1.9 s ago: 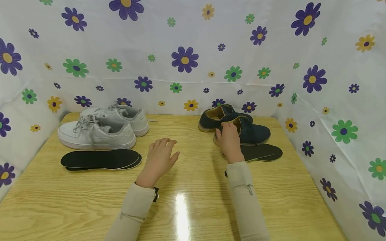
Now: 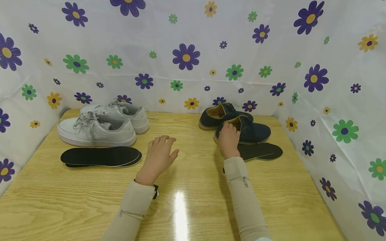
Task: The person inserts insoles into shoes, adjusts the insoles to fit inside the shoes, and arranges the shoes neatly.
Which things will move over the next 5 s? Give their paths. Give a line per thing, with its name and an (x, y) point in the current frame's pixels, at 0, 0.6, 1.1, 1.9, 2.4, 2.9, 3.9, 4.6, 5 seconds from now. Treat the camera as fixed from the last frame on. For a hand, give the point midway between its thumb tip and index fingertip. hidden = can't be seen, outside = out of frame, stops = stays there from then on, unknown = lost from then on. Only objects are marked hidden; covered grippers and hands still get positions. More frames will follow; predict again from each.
navy blue shoe: (245, 131) (244, 131) (239, 133) (234, 135) (228, 138) (224, 141) (216, 148) (214, 153) (214, 155)
left hand: (173, 144) (173, 144) (173, 144) (173, 144) (173, 144) (174, 145) (178, 148) (188, 154) (192, 156)
right hand: (214, 128) (213, 131) (210, 134) (205, 140) (201, 144) (199, 148) (199, 161) (205, 171) (208, 175)

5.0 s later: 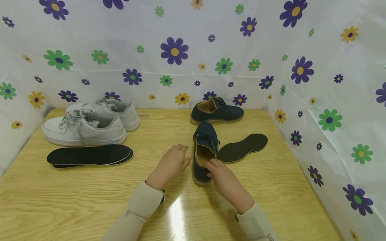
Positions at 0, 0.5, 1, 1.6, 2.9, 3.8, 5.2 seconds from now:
right hand: (200, 170) (202, 171) (202, 171) (203, 172) (212, 160) (234, 134) (252, 129)

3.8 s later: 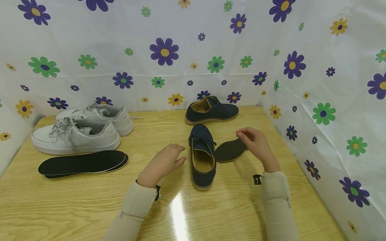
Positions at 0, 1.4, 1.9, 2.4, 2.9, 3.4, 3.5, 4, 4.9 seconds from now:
right hand: (229, 133) (247, 127) (250, 132) (249, 133) (249, 134) (250, 133) (250, 133) (251, 132) (255, 122)

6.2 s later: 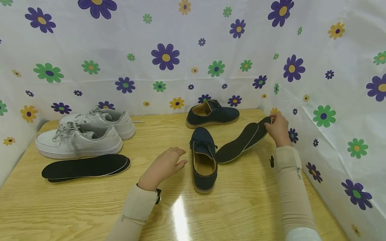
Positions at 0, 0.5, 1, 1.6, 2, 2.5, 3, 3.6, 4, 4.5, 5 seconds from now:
black insole: (256, 137) (256, 137) (257, 137) (258, 137) (259, 137) (260, 136) (263, 133) (262, 133) (251, 137) (235, 137) (217, 138)
left hand: (181, 155) (181, 156) (181, 155) (181, 155) (181, 155) (182, 155) (180, 154) (180, 153) (180, 151) (181, 146) (188, 142)
right hand: (258, 119) (261, 117) (262, 116) (263, 116) (264, 114) (264, 111) (261, 107) (252, 108) (239, 113) (222, 124) (209, 130)

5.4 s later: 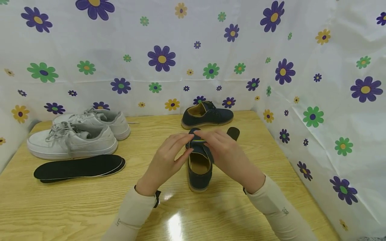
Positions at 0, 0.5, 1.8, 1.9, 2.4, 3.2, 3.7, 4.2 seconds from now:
black insole: (199, 142) (194, 147) (199, 140) (199, 139) (199, 138) (199, 136) (196, 139) (191, 135)
left hand: (187, 142) (187, 147) (175, 140) (173, 139) (170, 137) (171, 135) (182, 144) (177, 141)
right hand: (195, 138) (190, 143) (202, 139) (202, 139) (204, 141) (205, 139) (202, 141) (196, 138)

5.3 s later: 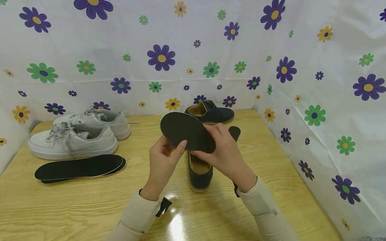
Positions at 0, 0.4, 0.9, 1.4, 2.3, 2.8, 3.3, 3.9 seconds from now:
navy blue shoe: (200, 163) (200, 163) (200, 163) (203, 157) (199, 146) stops
black insole: (191, 133) (206, 129) (220, 141) (229, 156) (220, 181) (208, 179) (204, 177) (202, 177)
left hand: (179, 139) (176, 138) (189, 147) (194, 151) (193, 146) stops
right hand: (192, 139) (202, 135) (213, 144) (221, 155) (216, 175) (201, 169) (196, 163) (194, 162)

